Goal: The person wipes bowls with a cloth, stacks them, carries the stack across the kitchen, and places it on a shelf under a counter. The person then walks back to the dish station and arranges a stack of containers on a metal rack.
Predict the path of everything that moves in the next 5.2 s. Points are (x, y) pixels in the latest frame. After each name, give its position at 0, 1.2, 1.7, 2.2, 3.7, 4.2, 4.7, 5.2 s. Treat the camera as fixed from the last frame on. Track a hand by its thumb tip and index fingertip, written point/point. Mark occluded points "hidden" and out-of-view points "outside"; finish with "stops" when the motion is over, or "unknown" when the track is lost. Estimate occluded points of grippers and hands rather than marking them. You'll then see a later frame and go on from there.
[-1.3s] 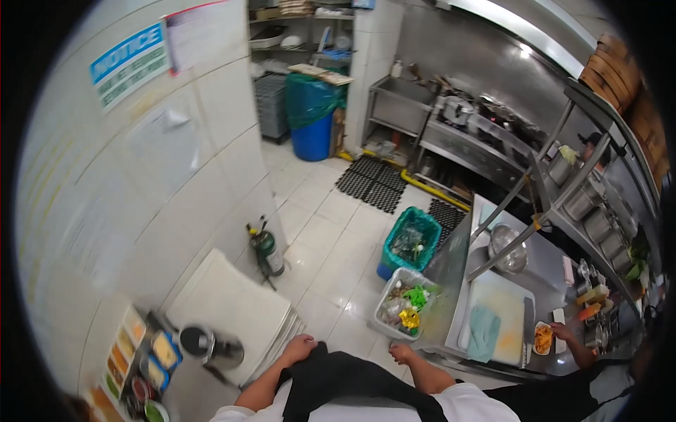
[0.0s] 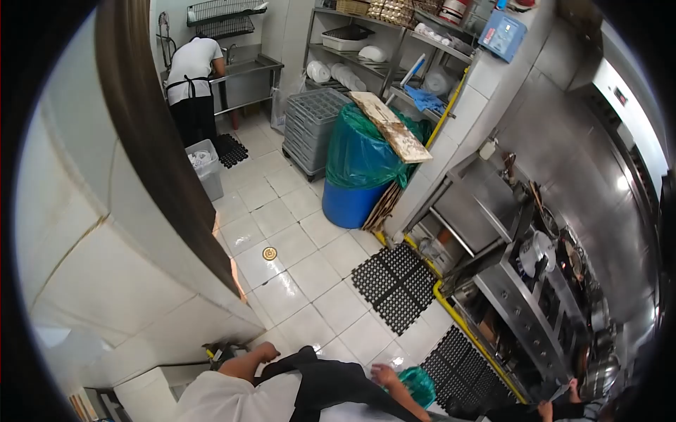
left hand: (280, 352)/(273, 354) (268, 277)/(269, 276) (252, 182)/(251, 186) (250, 167)/(250, 170) (314, 38)/(315, 38) (347, 49)/(350, 48) (378, 45)/(376, 44) (381, 50)/(379, 49)
right hand: (373, 369)/(371, 363) (339, 199)/(338, 199) (348, 207)/(345, 208) (316, 158)/(315, 159) (330, 97)/(330, 99) (336, 84)/(338, 86) (370, 62)/(375, 63) (380, 52)/(390, 57)

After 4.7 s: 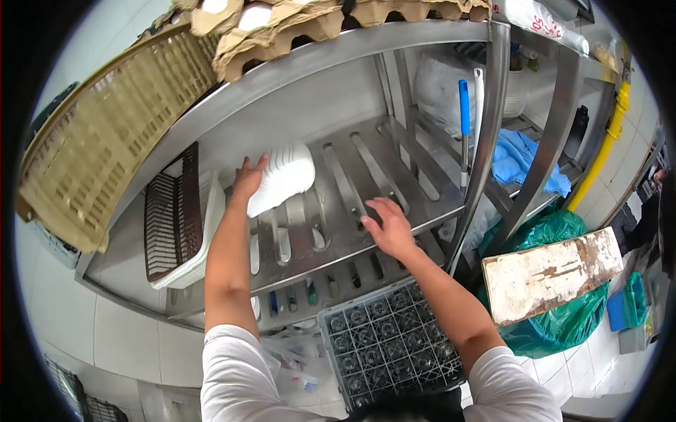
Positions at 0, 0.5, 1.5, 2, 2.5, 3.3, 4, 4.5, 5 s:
stack of white dishes: (281, 177) (282, 178) (287, 222) (288, 225) (282, 226) stops
left hand: (266, 153)/(245, 156) (272, 151)/(252, 156) (274, 201)/(249, 199) (274, 205)/(249, 203) (237, 222)/(243, 238) (237, 222)/(248, 241) (237, 237)/(252, 228) (251, 224)/(264, 220) (249, 217)/(257, 211)
right hand: (367, 219)/(371, 201) (294, 160)/(311, 143) (305, 216)/(322, 190) (305, 205)/(320, 190) (300, 192)/(318, 188) (302, 193)/(318, 188) (305, 193)/(315, 190) (311, 194)/(317, 190) (315, 196)/(320, 191)

